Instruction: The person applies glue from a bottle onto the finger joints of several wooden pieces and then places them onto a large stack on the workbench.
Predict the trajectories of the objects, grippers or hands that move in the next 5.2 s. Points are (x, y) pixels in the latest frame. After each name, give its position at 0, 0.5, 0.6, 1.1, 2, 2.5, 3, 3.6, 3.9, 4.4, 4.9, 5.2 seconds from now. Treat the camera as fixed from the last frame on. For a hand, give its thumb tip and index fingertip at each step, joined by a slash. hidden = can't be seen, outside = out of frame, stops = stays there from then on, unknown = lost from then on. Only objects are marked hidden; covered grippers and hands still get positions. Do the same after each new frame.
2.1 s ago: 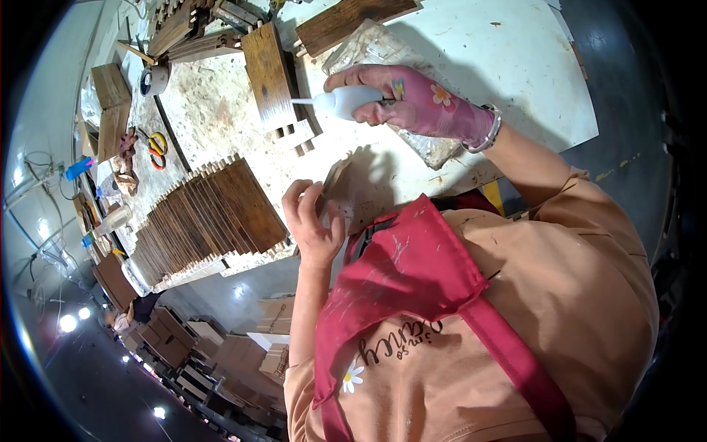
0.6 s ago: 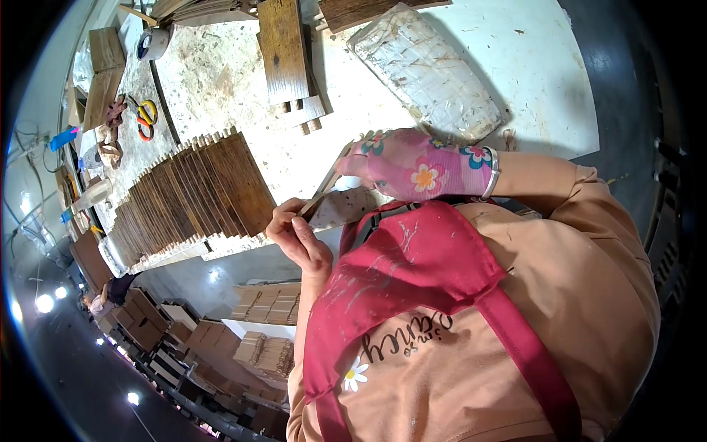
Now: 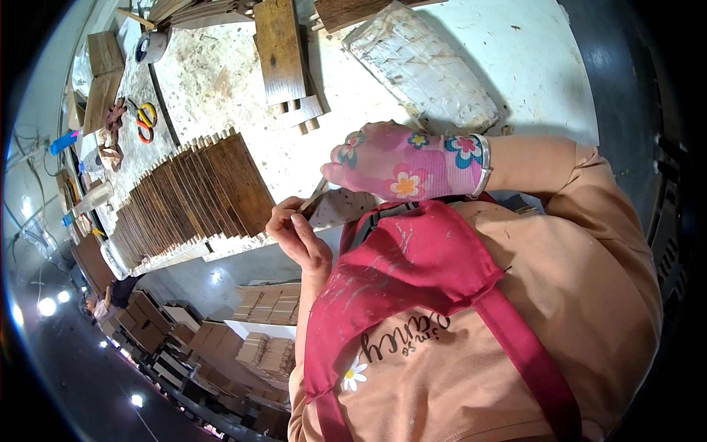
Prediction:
brown finger-jointed wooden piece: (317, 198) (317, 198) (318, 197) (320, 191) (318, 194) (320, 193) (318, 192) (324, 186) (324, 185) (327, 181) stops
left hand: (294, 216)/(291, 213) (293, 215)/(289, 212) (293, 215)/(289, 212) (298, 212)/(294, 208) (299, 205)/(296, 202) (298, 204)/(294, 201) (300, 202)/(296, 200) (309, 196)/(307, 194) (312, 195)/(308, 192) (310, 193)/(308, 191) (314, 187)/(313, 185) (316, 182)/(314, 182)
right hand: (364, 181)/(341, 168) (360, 177)/(345, 166) (359, 178)/(346, 168) (369, 164)/(352, 154) (359, 167)/(353, 159) (356, 168)/(349, 161) (357, 166)/(351, 158) (367, 161)/(358, 153) (360, 160)/(352, 153) (366, 150)/(350, 145) (368, 155)/(358, 146) (366, 154)/(359, 145)

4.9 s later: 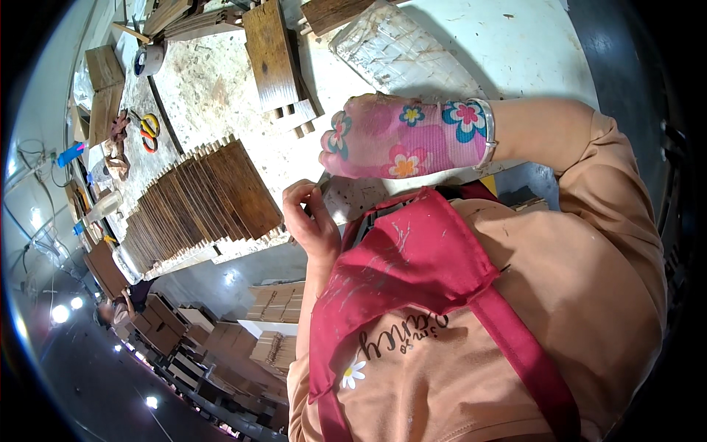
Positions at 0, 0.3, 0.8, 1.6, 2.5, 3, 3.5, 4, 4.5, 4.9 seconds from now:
white glue bottle: hidden hidden hidden hidden hidden hidden hidden hidden (367, 95) (373, 78)
brown finger-jointed wooden piece: (325, 183) (325, 181) (327, 177) (327, 176) (332, 166) (333, 163) (332, 162) (333, 165) (339, 160) (330, 178)
left hand: (312, 190)/(309, 188) (313, 185)/(311, 185) (316, 183)/(315, 185) (321, 181)/(317, 182) (327, 173)/(326, 172) (325, 176)/(326, 167) (326, 174)/(326, 165) (337, 180)/(329, 172) (339, 182)/(339, 163) (336, 184)/(307, 177)
right hand: (360, 157)/(350, 149) (358, 156)/(351, 147) (361, 149)/(345, 141) (357, 152)/(350, 146) (358, 144)/(352, 136) (374, 137)/(359, 130) (370, 133)/(357, 128) (383, 125)/(359, 121) (377, 102)/(350, 82) (380, 87)/(355, 65)

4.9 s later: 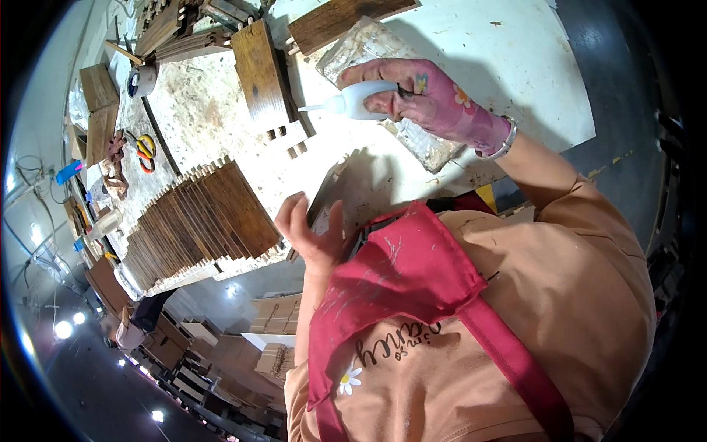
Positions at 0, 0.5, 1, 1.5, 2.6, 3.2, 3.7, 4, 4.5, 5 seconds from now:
left hand: (331, 203)/(302, 197) (335, 193)/(274, 177) (333, 192)/(269, 166) (338, 219)/(336, 198) (331, 197)/(276, 179) (327, 203)/(278, 188) (337, 203)/(333, 192) (335, 204)/(336, 193) (329, 199)/(329, 189) (333, 187)/(306, 175)

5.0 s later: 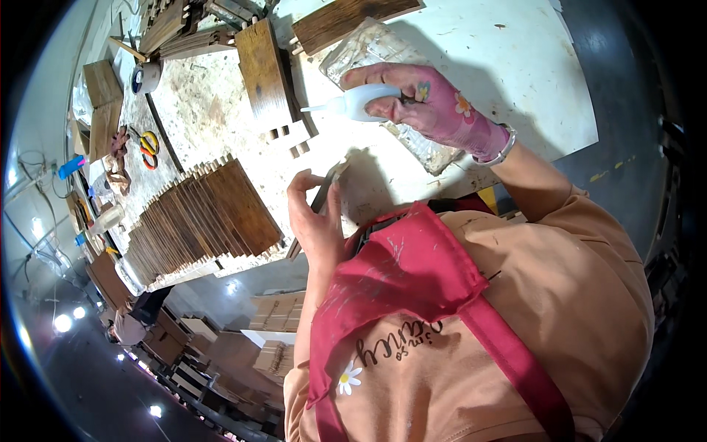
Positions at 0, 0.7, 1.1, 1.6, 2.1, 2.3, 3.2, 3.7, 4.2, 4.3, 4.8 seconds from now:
white glue bottle: (363, 103) (365, 104) (364, 105) (369, 99) (370, 99) (372, 97) (379, 90) stops
brown finger-jointed wooden piece: (324, 194) (323, 197) (329, 192) (325, 197) (322, 195) (312, 202) (322, 215) (330, 217) (320, 194) stops
left hand: (335, 187)/(309, 174) (335, 187)/(302, 165) (318, 193)/(283, 160) (328, 216)/(328, 198) (316, 210)/(302, 189) (298, 201)/(275, 182) (305, 209)/(290, 186) (319, 221)/(305, 194) (326, 213)/(281, 196) (337, 212)/(280, 197) (338, 206)/(282, 187)
right hand: (369, 110)/(349, 85) (370, 110)/(350, 88) (370, 111)/(349, 89) (373, 107)/(350, 80) (375, 108)/(355, 81) (378, 103)/(355, 77) (386, 97)/(364, 67) (382, 95)/(363, 63) (381, 97)/(361, 66) (381, 97)/(361, 66) (386, 98)/(363, 66)

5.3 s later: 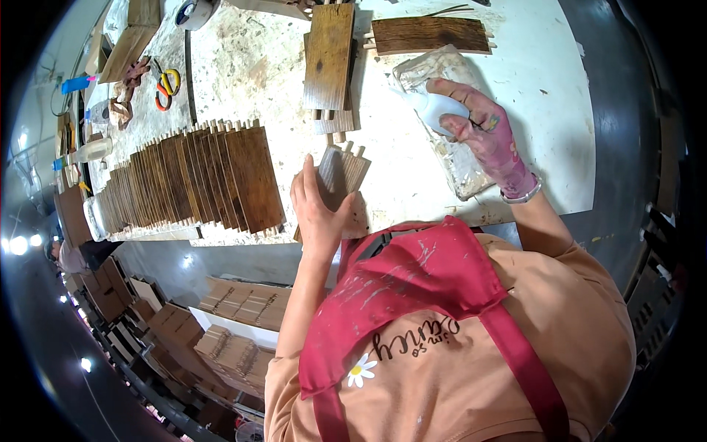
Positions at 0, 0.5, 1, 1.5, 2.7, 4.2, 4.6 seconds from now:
brown finger-jointed wooden piece: (337, 186) (335, 184) (331, 186) (338, 194) (279, 176) (274, 184) (280, 184)
left hand: (349, 200)/(305, 158) (349, 189)/(309, 144) (344, 206)/(292, 165) (331, 219)/(321, 185) (280, 178)/(260, 145) (269, 176)/(227, 154) (273, 175)/(232, 154)

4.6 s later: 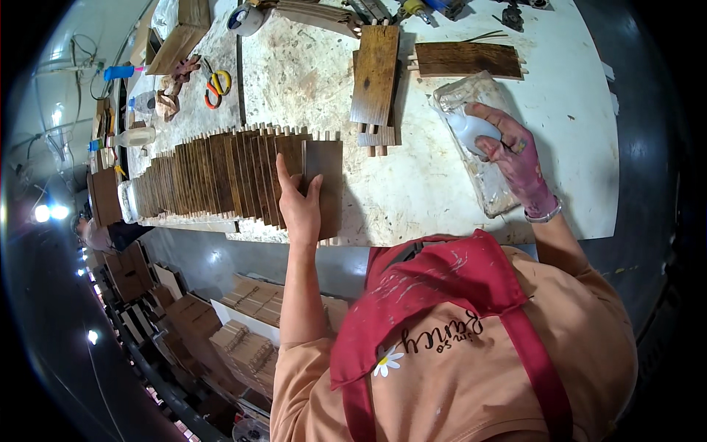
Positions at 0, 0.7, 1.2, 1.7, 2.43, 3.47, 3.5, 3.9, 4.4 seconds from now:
brown finger-jointed wooden piece: (323, 188) (315, 184) stops
brown finger-jointed wooden piece: (374, 75) (374, 75) (374, 75) (373, 72) (383, 172) (391, 176) (393, 175) (398, 175) (412, 162)
left hand: (317, 179)/(280, 156) (311, 176)/(297, 137) (308, 173)/(292, 141) (383, 124)/(338, 83) (330, 203)/(367, 197) (365, 220)/(349, 205) (365, 217)/(350, 201) (385, 177)/(378, 151) (408, 167)/(407, 149)

